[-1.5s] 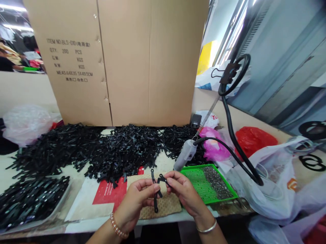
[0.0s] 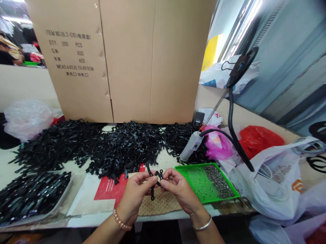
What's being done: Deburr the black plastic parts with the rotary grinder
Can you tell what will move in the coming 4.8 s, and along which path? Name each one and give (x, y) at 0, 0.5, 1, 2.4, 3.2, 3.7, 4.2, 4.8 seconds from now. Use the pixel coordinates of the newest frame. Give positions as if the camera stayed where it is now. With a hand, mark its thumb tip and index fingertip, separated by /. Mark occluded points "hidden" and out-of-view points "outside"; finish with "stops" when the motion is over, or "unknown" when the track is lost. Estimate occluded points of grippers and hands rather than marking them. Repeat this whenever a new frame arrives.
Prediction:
grey corded rotary tool: (192, 146) (192, 146) (192, 146) (226, 172) (222, 170) (225, 166) (197, 152) (198, 152)
black plastic linkage piece: (153, 181) (153, 181) (156, 184) (174, 186) stops
left hand: (159, 177)/(157, 174) (158, 177)/(156, 175) (157, 181)/(158, 179) (180, 183)/(175, 184) stops
right hand: (161, 182)/(165, 180) (160, 180)/(164, 177) (161, 187)/(158, 183) (202, 171)/(202, 169) (201, 171)/(202, 169) (206, 168)/(207, 162) (187, 157)/(186, 156) (187, 159)/(188, 155)

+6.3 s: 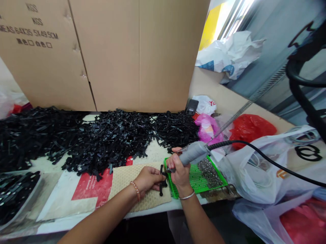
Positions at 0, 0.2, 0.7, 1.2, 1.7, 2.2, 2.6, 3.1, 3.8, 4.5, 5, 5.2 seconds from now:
grey corded rotary tool: (191, 155) (186, 153) (217, 159) (208, 164) (206, 164) (205, 163) (205, 163) (213, 164) (196, 160) stops
right hand: (174, 154)/(175, 151) (171, 154)/(171, 153) (193, 156)/(194, 151) (193, 161)/(193, 158) (191, 162)/(192, 158) (190, 162)/(190, 158) (189, 162)/(190, 160) (192, 160)/(191, 151) (178, 161)/(178, 154) (177, 162)/(178, 155) (177, 163)/(177, 157) (177, 163)/(177, 158)

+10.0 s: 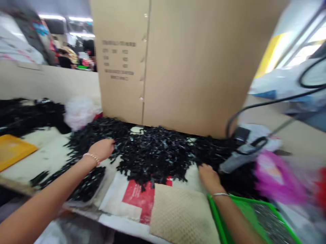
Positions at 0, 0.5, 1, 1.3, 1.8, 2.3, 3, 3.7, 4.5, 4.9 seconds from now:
black plastic linkage piece: (114, 144) (160, 221) (162, 219) (165, 204) (159, 195) (171, 203) (174, 205) (156, 195) (165, 205) (173, 231)
left hand: (112, 146)/(114, 146) (159, 233)/(163, 226) (163, 226)/(167, 219) (170, 210)/(171, 204) (167, 195)/(165, 202) (173, 210)/(176, 206) (175, 213)/(178, 212) (155, 190)/(158, 190) (163, 202)/(169, 201) (175, 225)/(178, 230)

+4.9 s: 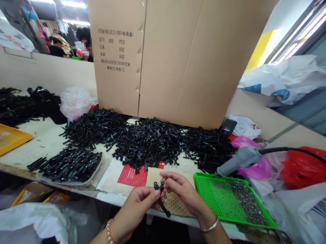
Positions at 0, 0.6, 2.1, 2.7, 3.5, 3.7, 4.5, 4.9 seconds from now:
grey corded rotary tool: (239, 161) (239, 161) (239, 161) (224, 171) (254, 188) (251, 187) (250, 185) (249, 185)
black plastic linkage piece: (161, 198) (163, 201) (156, 191) (165, 185) (186, 189) (187, 189) (190, 189) (190, 188)
left hand: (163, 192)/(166, 198) (167, 200)/(167, 210) (159, 187)/(152, 180) (166, 182)/(165, 182) (191, 186)/(187, 187) (190, 186)/(187, 187) (196, 186)/(190, 187) (197, 187)/(190, 187)
right hand: (169, 181)/(163, 176) (164, 185)/(161, 180) (162, 186)/(161, 187) (194, 184)/(221, 174) (231, 180)/(231, 179) (230, 180)/(228, 178) (227, 179)/(227, 177) (227, 179)/(226, 177)

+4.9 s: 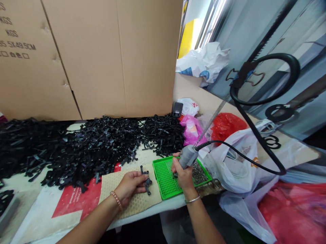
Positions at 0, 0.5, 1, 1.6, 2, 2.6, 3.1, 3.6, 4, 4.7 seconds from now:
grey corded rotary tool: (186, 158) (192, 157) (168, 148) (168, 149) (167, 149) (157, 151) (192, 157) (187, 156) (186, 156) (170, 156)
right hand: (174, 158)/(174, 156) (178, 155)/(179, 152) (154, 147)/(155, 146) (153, 149)/(155, 147) (152, 150)/(154, 148) (143, 155)/(144, 153) (178, 155)/(179, 154) (175, 156)/(175, 154) (174, 157)/(175, 155) (154, 159)/(156, 156)

